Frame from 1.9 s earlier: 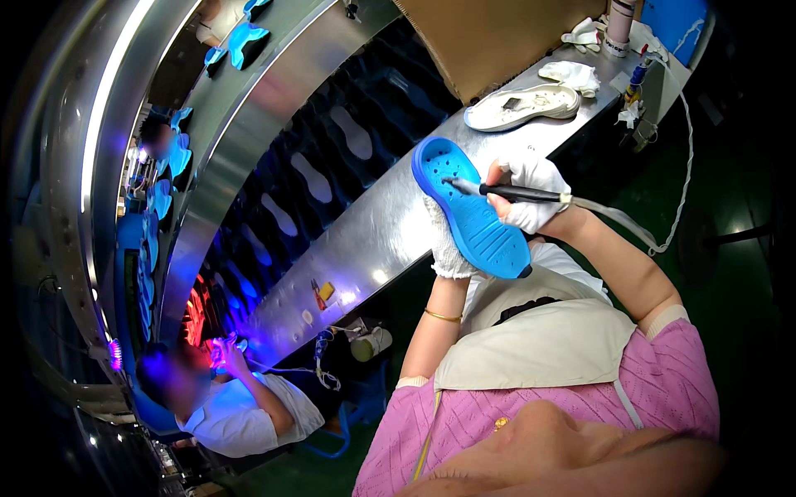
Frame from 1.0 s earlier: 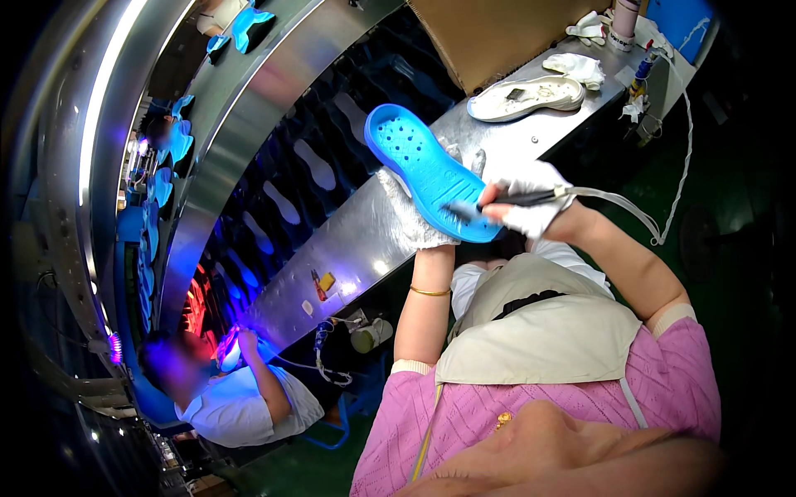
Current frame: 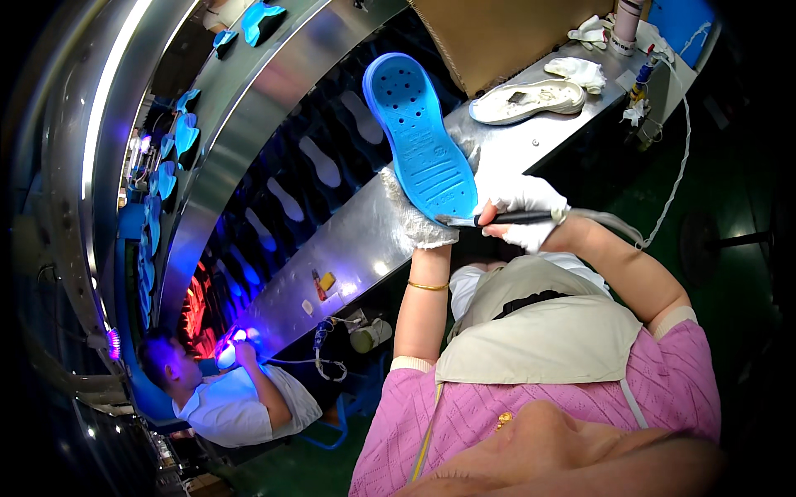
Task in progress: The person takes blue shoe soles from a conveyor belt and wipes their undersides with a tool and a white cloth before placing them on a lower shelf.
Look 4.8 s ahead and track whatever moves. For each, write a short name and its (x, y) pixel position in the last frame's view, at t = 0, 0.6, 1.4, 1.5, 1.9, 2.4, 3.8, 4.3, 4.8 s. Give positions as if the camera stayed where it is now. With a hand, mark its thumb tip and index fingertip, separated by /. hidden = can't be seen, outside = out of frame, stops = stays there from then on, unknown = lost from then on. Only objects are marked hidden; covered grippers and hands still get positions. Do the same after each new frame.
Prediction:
blue shoe sole: (419, 140) (432, 134) (482, 178) (480, 175) (438, 142) (440, 156) (214, 69) (212, 59) (212, 59)
black brush with hose: (504, 219) (504, 204) (528, 186) (526, 184) (508, 205) (479, 237) (540, 159) (489, 168) (447, 155)
left hand: (391, 172)/(423, 141) (381, 152)/(432, 127) (450, 151)/(472, 160) (448, 151)/(474, 161) (395, 159)/(444, 140) (409, 182)/(439, 164) (166, 122)/(200, 63) (471, 166)/(510, 188) (433, 133)/(454, 149)
right hand: (493, 223)/(490, 221) (495, 213)/(494, 208) (521, 210)/(516, 207) (517, 208)/(510, 202) (486, 220)/(489, 214) (465, 242)/(461, 237) (522, 168)/(532, 151) (479, 175)/(476, 156) (520, 242)/(517, 223)

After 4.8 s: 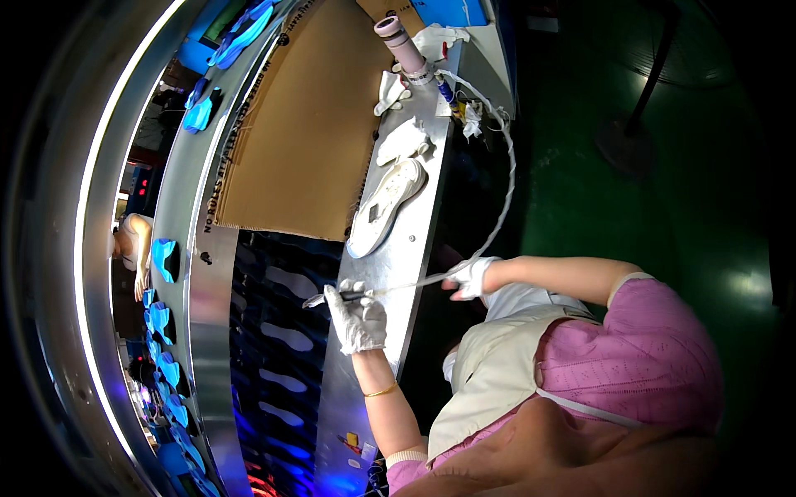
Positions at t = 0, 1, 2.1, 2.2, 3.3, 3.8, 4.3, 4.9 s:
black brush with hose: (346, 296) (372, 335) (379, 331) (376, 332) (378, 247) (397, 254) (393, 272) (383, 322)
blue shoe sole: (169, 369) (169, 369) (169, 369) (169, 369) (169, 369) (176, 402) (343, 439) (401, 366)
left hand: (326, 288)/(346, 288) (357, 330)/(377, 326) (366, 328)/(382, 322) (365, 327)/(382, 321) (195, 357)/(177, 358) (188, 409)/(186, 411) (248, 427)/(280, 433) (351, 384)/(362, 338)
right hand: (455, 302)/(445, 288) (475, 118)/(479, 118) (478, 117)/(475, 117) (483, 114)/(480, 114) (384, 243)/(374, 239) (395, 259)/(386, 251) (388, 287)/(383, 276) (380, 335)/(378, 324)

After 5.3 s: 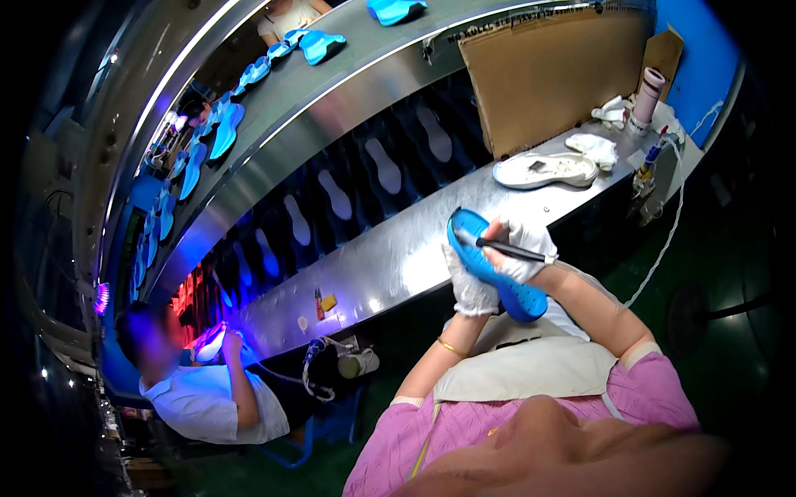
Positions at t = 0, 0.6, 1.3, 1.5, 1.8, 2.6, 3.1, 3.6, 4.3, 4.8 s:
black brush with hose: (504, 247) (501, 283) (509, 260) (505, 254) (506, 250) (509, 244) (512, 225) (531, 200) (528, 232) (509, 266)
blue shoe sole: (493, 268) (475, 277) (456, 228) (436, 221) (417, 213) (470, 202) (467, 215) (408, 204) (488, 246) (465, 228)
left hand: (441, 247)/(478, 225) (425, 243)/(470, 231) (419, 235)/(469, 214) (405, 232)/(450, 200) (379, 237)/(432, 186) (454, 178)/(477, 190) (466, 184)/(476, 196) (361, 184)/(411, 167) (450, 231)/(491, 224) (434, 220)/(464, 207)
right hand: (490, 246)/(494, 234) (488, 282)/(492, 272) (501, 264)/(502, 260) (493, 260)/(494, 255) (493, 260)/(497, 251) (500, 261)/(498, 254) (505, 244)/(503, 238) (522, 209)/(526, 198) (506, 235)/(509, 225) (498, 266)/(496, 254)

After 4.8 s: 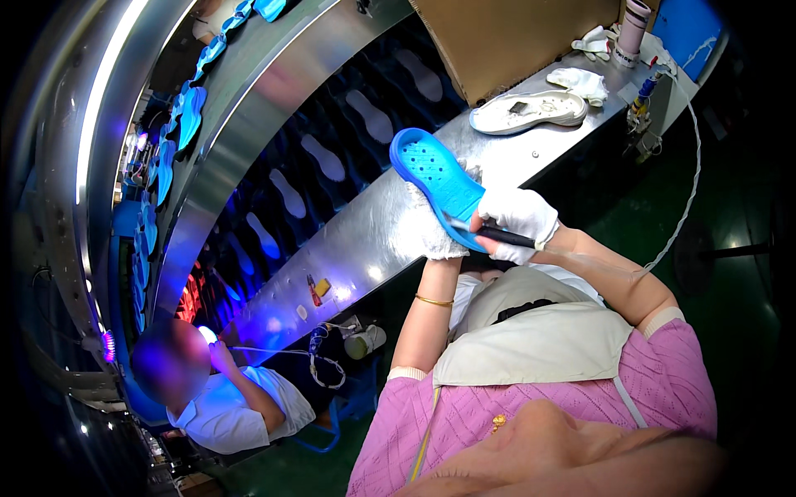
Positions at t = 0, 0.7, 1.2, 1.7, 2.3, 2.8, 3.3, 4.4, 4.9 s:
black brush with hose: (498, 234) (505, 202) (501, 212) (504, 228) (499, 218) (521, 184) (505, 212) (495, 207) (518, 191)
blue shoe sole: (445, 190) (430, 164) (414, 161) (409, 149) (465, 162) (479, 187) (446, 154) (449, 181) (417, 164)
left hand: (409, 187)/(440, 166) (401, 192)/(432, 161) (380, 194)/(416, 156) (370, 172)/(415, 137) (420, 144)/(459, 146) (454, 156)/(475, 167) (407, 164)/(451, 148) (404, 193)/(446, 173) (374, 175)/(423, 155)
right hand: (486, 234)/(482, 223) (489, 215)/(491, 209) (484, 222)/(483, 219) (490, 239)/(490, 236) (493, 234)/(489, 228) (513, 211)/(507, 203) (486, 222)/(490, 213) (486, 212)/(485, 207) (508, 196)/(505, 193)

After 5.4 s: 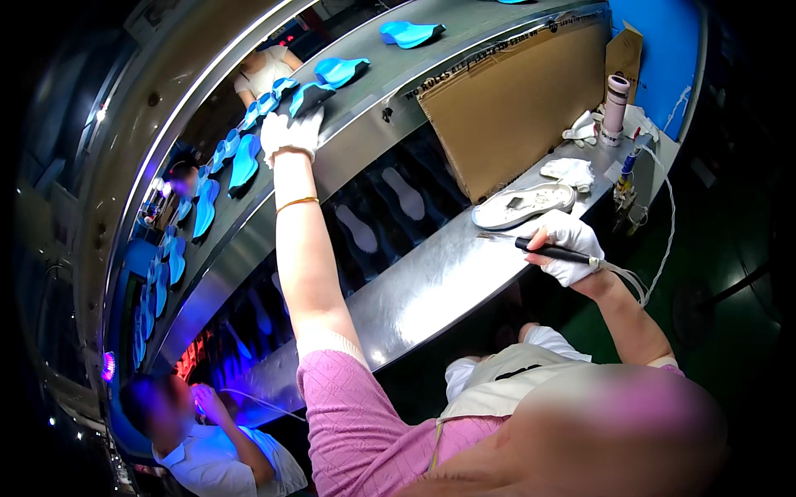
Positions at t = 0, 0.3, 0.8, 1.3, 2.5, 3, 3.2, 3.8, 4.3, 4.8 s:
black brush with hose: (545, 250) (556, 236) (557, 248) (534, 277) (511, 293) (490, 303) (486, 309) (512, 314) (494, 319) (494, 306)
blue shoe sole: (308, 97) (318, 87) (291, 95) (293, 121) stops
blue shoe sole: (245, 162) (245, 162) (245, 162) (241, 161) (459, 330) (482, 320) (471, 319) (471, 328) (435, 286) (398, 268)
left hand: (319, 116)/(314, 101) (332, 94)/(280, 88) (313, 109)/(300, 114) (241, 196)/(233, 187) (401, 305)/(454, 288) (426, 303)/(471, 277) (416, 299)/(454, 278) (434, 319)/(471, 305) (400, 296)/(448, 263) (363, 301)/(410, 238)
right hand: (531, 260)/(535, 252) (541, 247)/(546, 237) (544, 258)/(550, 248) (528, 283)/(529, 277) (494, 301)/(498, 291) (480, 309)/(481, 295) (476, 309)/(474, 299) (497, 326)/(502, 316) (484, 330)/(483, 323) (483, 316)/(485, 307)

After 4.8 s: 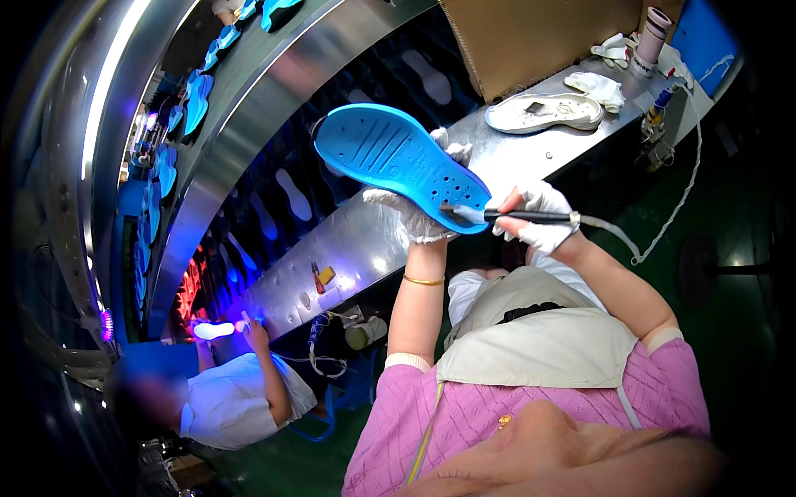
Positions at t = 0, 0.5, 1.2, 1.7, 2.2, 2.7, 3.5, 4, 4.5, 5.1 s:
black brush with hose: (515, 215) (518, 208) (519, 191) (534, 160) (520, 172) (507, 225) (506, 221) (509, 205) (514, 221) (511, 203)
blue shoe sole: (404, 165) (453, 156) (466, 168) (403, 140) (487, 207) (465, 196) (439, 154) (425, 148) (426, 139) (482, 161)
left hand: (364, 204)/(419, 131) (409, 167)/(460, 136) (459, 134)/(471, 142) (332, 142)/(388, 111) (449, 188)/(493, 175) (423, 181)/(465, 164) (410, 185)/(451, 158) (389, 182)/(431, 146) (381, 161)/(434, 132) (437, 138)/(465, 153)
right hand: (502, 225)/(504, 216) (510, 229)/(507, 219) (509, 213)/(505, 206) (517, 173)/(524, 160) (503, 181)/(509, 169) (495, 226)/(490, 209) (490, 225)/(493, 217) (492, 221)/(493, 212) (502, 234)/(503, 228) (507, 226)/(499, 221)

